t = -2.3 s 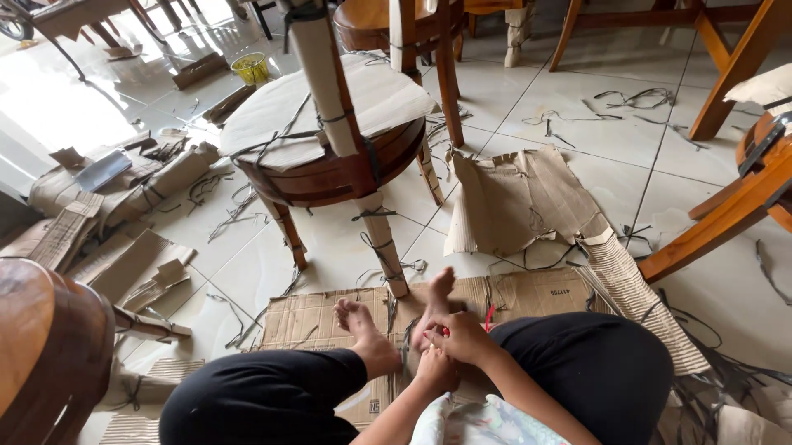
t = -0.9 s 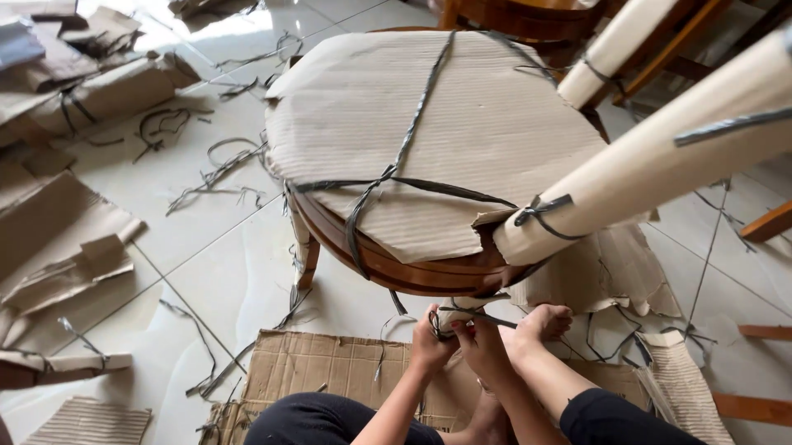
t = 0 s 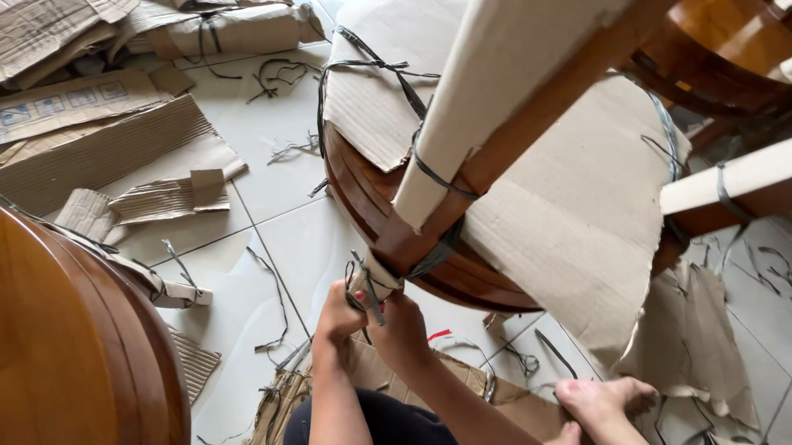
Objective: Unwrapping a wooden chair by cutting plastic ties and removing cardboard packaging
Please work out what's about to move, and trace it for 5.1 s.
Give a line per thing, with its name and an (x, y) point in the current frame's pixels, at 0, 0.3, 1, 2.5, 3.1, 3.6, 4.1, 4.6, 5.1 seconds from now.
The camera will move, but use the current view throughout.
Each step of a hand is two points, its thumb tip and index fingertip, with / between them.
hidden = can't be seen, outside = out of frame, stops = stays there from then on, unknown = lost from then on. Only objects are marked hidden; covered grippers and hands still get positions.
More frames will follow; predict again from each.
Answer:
dark wooden chair wrapped in cardboard: (507, 185) (453, 179) (453, 174) (404, 154) (363, 142) (339, 133) (297, 127) (283, 138) (307, 141)
left hand: (376, 298)/(364, 301) (321, 289)/(312, 291) (347, 325)/(277, 317) (443, 341)/(432, 315) (418, 313)/(409, 296) (400, 301)/(393, 287) (382, 290)/(373, 276) (372, 301)/(359, 288) (396, 327)/(356, 305)
right hand: (359, 294)/(372, 287) (314, 295)/(327, 293) (405, 351)/(405, 342) (451, 313)/(449, 297) (425, 303)/(425, 286) (409, 292)/(409, 279) (391, 278)/(394, 269) (374, 292)/(382, 274) (385, 316)/(397, 289)

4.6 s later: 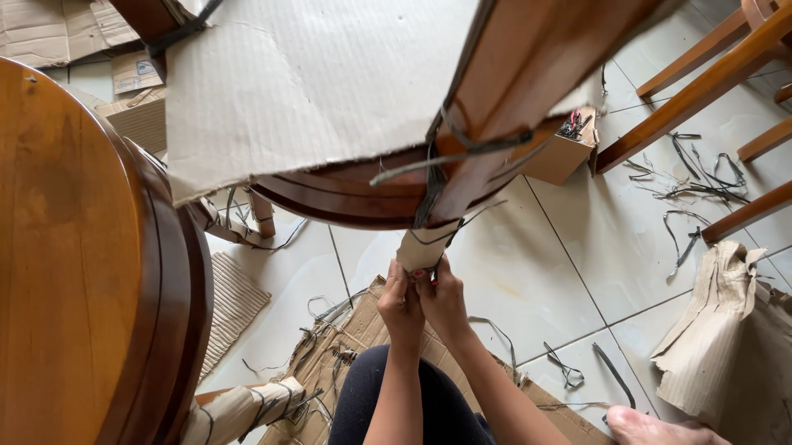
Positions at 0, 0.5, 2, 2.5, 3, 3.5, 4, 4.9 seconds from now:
dark wooden chair wrapped in cardboard: (346, 87) (358, 78) (483, 155) stops
left hand: (415, 276)/(405, 260) (435, 305)/(398, 274) outside outside outside outside outside outside
right hand: (420, 267)/(431, 252) (426, 292)/(443, 269) outside outside outside outside outside outside

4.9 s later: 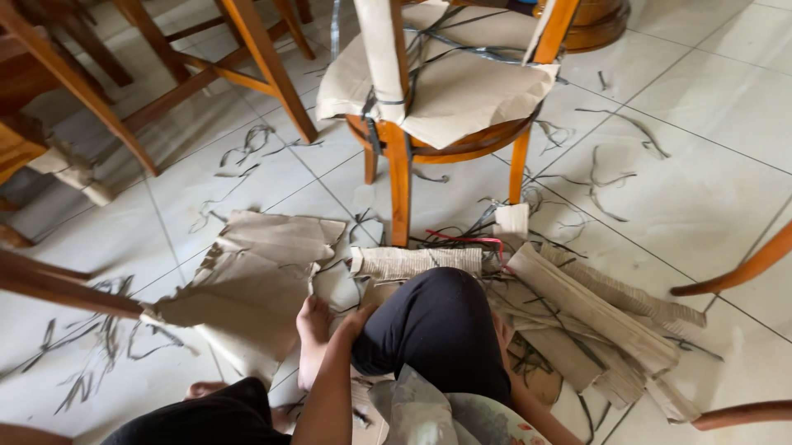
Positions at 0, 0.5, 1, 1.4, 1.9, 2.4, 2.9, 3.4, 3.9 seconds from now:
wooden chair with bare round seat: (56, 287) (56, 287) (56, 287) (56, 287) (56, 287) (16, 276) (73, 243) (53, 252) (40, 272)
large crumpled cardboard sheet: (254, 284) (254, 284) (259, 270) (277, 267) (306, 242) stops
left hand: (372, 309)/(367, 302) (377, 338)/(364, 338) (311, 387)/(321, 380) (176, 364)/(177, 354) (54, 442)/outside outside (128, 366)/(117, 357) (192, 343)/(173, 339) (216, 338)/(193, 334)
right hand: (482, 346)/(492, 332) (419, 251)/(411, 238) (244, 353)/(241, 320) (238, 336)/(240, 309) (68, 407)/(50, 384) (50, 441)/(48, 429) (174, 366)/(175, 367) (221, 350)/(232, 345) (227, 319)/(230, 326)

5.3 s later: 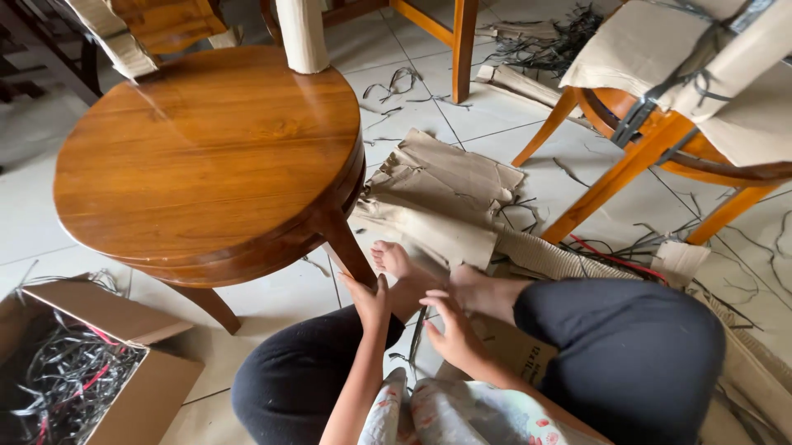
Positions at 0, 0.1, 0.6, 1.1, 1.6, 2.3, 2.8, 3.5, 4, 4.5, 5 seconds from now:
wooden chair with bare round seat: (210, 161) (211, 155) (213, 143) (227, 186) (227, 186) (243, 176) (224, 167) (207, 159) (257, 189) (269, 205) (282, 199)
left hand: (380, 276)/(339, 272) (382, 276)/(339, 270) (415, 297)/(368, 276) (405, 314)/(384, 264) (363, 289)/(334, 277) (381, 280)/(364, 270) (381, 282)/(364, 273) (381, 287)/(365, 285) (415, 312)/(399, 308) (417, 318)/(404, 308) (413, 322)/(407, 294)
right hand: (429, 321)/(423, 303) (427, 332)/(419, 315) (444, 342)/(440, 325) (485, 305)/(479, 285) (452, 300)/(449, 296) (404, 306)/(400, 288) (404, 302)/(409, 286) (410, 316)/(406, 296) (415, 325)/(414, 305) (425, 320)/(423, 305) (420, 310)/(425, 294)

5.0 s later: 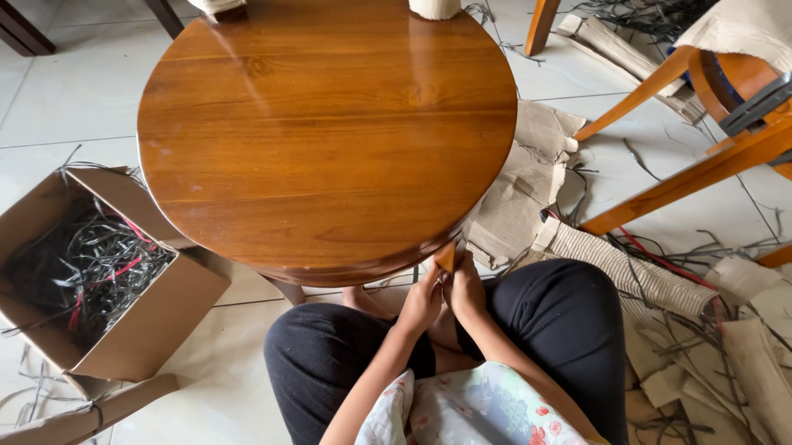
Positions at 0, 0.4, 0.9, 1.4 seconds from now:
left hand: (437, 286)/(437, 256) (447, 296)/(445, 257) (416, 267)/(428, 253) (439, 271)/(444, 265)
right hand: (446, 275)/(455, 260) (454, 266)/(481, 238) outside/(677, 402) (641, 313)/(628, 293)

